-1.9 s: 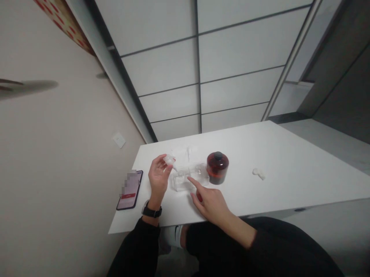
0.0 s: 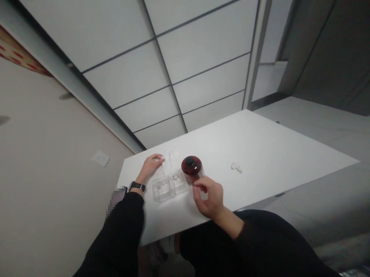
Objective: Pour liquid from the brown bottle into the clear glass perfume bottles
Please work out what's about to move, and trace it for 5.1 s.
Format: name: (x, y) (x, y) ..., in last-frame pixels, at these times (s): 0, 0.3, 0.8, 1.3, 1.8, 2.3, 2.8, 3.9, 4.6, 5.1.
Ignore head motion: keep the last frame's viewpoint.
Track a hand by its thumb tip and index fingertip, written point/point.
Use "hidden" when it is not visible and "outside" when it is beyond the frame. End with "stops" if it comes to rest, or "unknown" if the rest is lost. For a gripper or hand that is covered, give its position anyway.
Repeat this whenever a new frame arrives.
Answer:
brown bottle: (192, 168) (192, 169) (191, 170) (192, 168) (193, 167) (194, 168) (196, 166) (218, 184) (205, 194) (210, 191)
clear glass perfume bottle: (162, 189) (162, 189) (162, 189) (162, 189) (162, 189) (162, 189) (162, 189) (180, 207) (190, 208) (191, 208)
white spray pump with tube: (164, 163) hidden hidden hidden hidden hidden hidden (154, 172) stops
left hand: (167, 159)/(163, 157) (167, 155)/(167, 148) (190, 169)/(202, 164) (193, 173)/(189, 167) (194, 163)/(194, 160) (194, 155)/(194, 151) (196, 155)/(199, 153) (185, 223)/(169, 200) (195, 224)/(180, 197) (196, 225)/(180, 196)
right hand: (195, 188)/(190, 187) (189, 173)/(197, 155) (185, 180)/(191, 159) (187, 179)/(193, 158) (187, 178)/(194, 157) (188, 179)/(196, 157) (190, 177)/(198, 155) (204, 197)/(217, 170) (207, 201)/(192, 187) (209, 200)/(189, 190)

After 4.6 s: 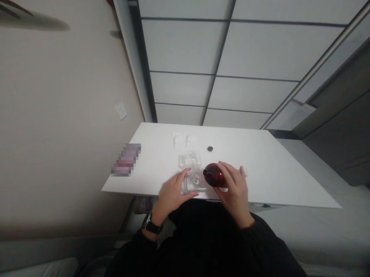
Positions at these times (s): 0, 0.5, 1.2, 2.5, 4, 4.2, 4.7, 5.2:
brown bottle: (216, 175) (222, 175) (223, 174) (224, 174) (226, 173) stops
right hand: (217, 180)/(216, 164) (219, 180)/(211, 165) (219, 178)/(210, 167) (221, 178)/(211, 165) (223, 176)/(212, 164) stops

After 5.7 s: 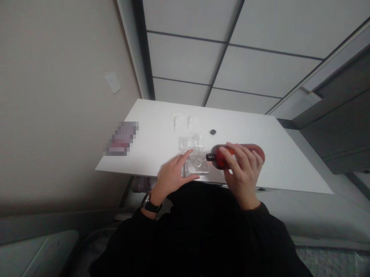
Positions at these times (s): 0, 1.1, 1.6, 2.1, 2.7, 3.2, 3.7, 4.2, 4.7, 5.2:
brown bottle: (236, 157) (236, 156) (237, 156) (237, 156) (238, 156) (232, 156) (222, 155) (226, 154) (228, 151) (227, 149)
clear glass perfume bottle: (197, 165) (197, 165) (197, 164) (197, 164) (197, 164) (197, 165) (186, 162) (169, 148) (177, 141) (183, 141)
left hand: (199, 176)/(192, 150) (199, 177)/(192, 150) (199, 177)/(193, 150) (200, 177)/(193, 150) (200, 176)/(192, 150) (199, 176)/(192, 150) (187, 174)/(180, 153) (170, 157)/(164, 135) (178, 149)/(175, 127) (190, 149)/(192, 126)
right hand: (230, 160)/(220, 147) (230, 160)/(219, 147) (230, 159)/(219, 147) (230, 159)/(218, 147) (229, 159)/(219, 146) (226, 158)/(218, 144) (215, 159)/(226, 142) (218, 158)/(232, 141) (219, 155)/(233, 138) (220, 152)/(234, 137)

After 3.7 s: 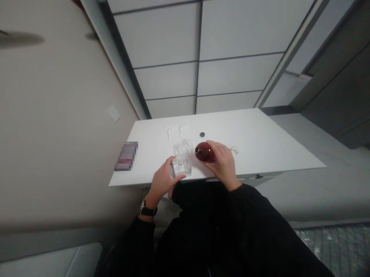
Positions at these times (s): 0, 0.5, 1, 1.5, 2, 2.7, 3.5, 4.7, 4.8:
brown bottle: (205, 152) (210, 151) (211, 148) (210, 147) (211, 148) (216, 147) stops
clear glass perfume bottle: (182, 165) (165, 156) (171, 149) (175, 148) (180, 158) stops
clear glass perfume bottle: (184, 148) (184, 148) (184, 148) (184, 148) (193, 158) stops
left hand: (183, 175)/(175, 158) (168, 164)/(159, 147) (173, 156)/(168, 138) (182, 154)/(181, 134) (188, 166)/(183, 142) (189, 167)/(183, 143) (189, 167)/(183, 142) stops
right hand: (202, 157)/(205, 141) (205, 156)/(211, 139) (205, 153)/(212, 137) (206, 151)/(212, 136) (211, 152)/(208, 137) (210, 151)/(201, 140) stops

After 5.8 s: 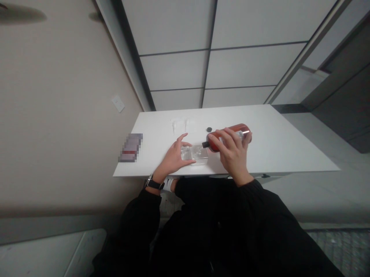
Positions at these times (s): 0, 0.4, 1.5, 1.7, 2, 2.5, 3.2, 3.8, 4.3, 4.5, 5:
brown bottle: (228, 138) (229, 137) (230, 136) (230, 135) (231, 135) (231, 134) (231, 133) (229, 132) stops

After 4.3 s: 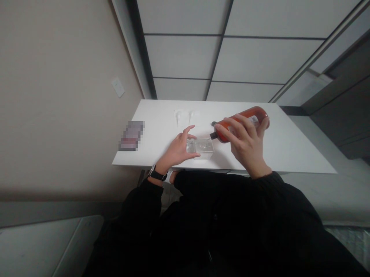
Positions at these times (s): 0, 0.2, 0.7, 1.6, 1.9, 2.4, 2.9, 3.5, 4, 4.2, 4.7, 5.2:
brown bottle: (241, 124) (242, 124) (240, 124) (232, 126) (229, 123) (227, 122) (230, 123) (237, 124) (228, 129) stops
left hand: (199, 156)/(195, 127) (199, 156)/(196, 126) (199, 157)/(196, 126) (199, 157)/(196, 127) (200, 156)/(195, 127) (200, 155)/(197, 127) (201, 153)/(196, 126) (197, 152)/(195, 126) (196, 147)/(193, 125) (195, 149)/(196, 129) stops
right hand: (233, 135)/(215, 125) (232, 135)/(215, 125) (231, 136)/(214, 126) (224, 137)/(206, 131) (222, 136)/(201, 132) (218, 135)/(197, 133) (218, 135)/(200, 134) (228, 135)/(242, 111) (244, 132)/(255, 118) (248, 142)/(242, 140) (218, 144)/(215, 129) (212, 141)/(206, 137)

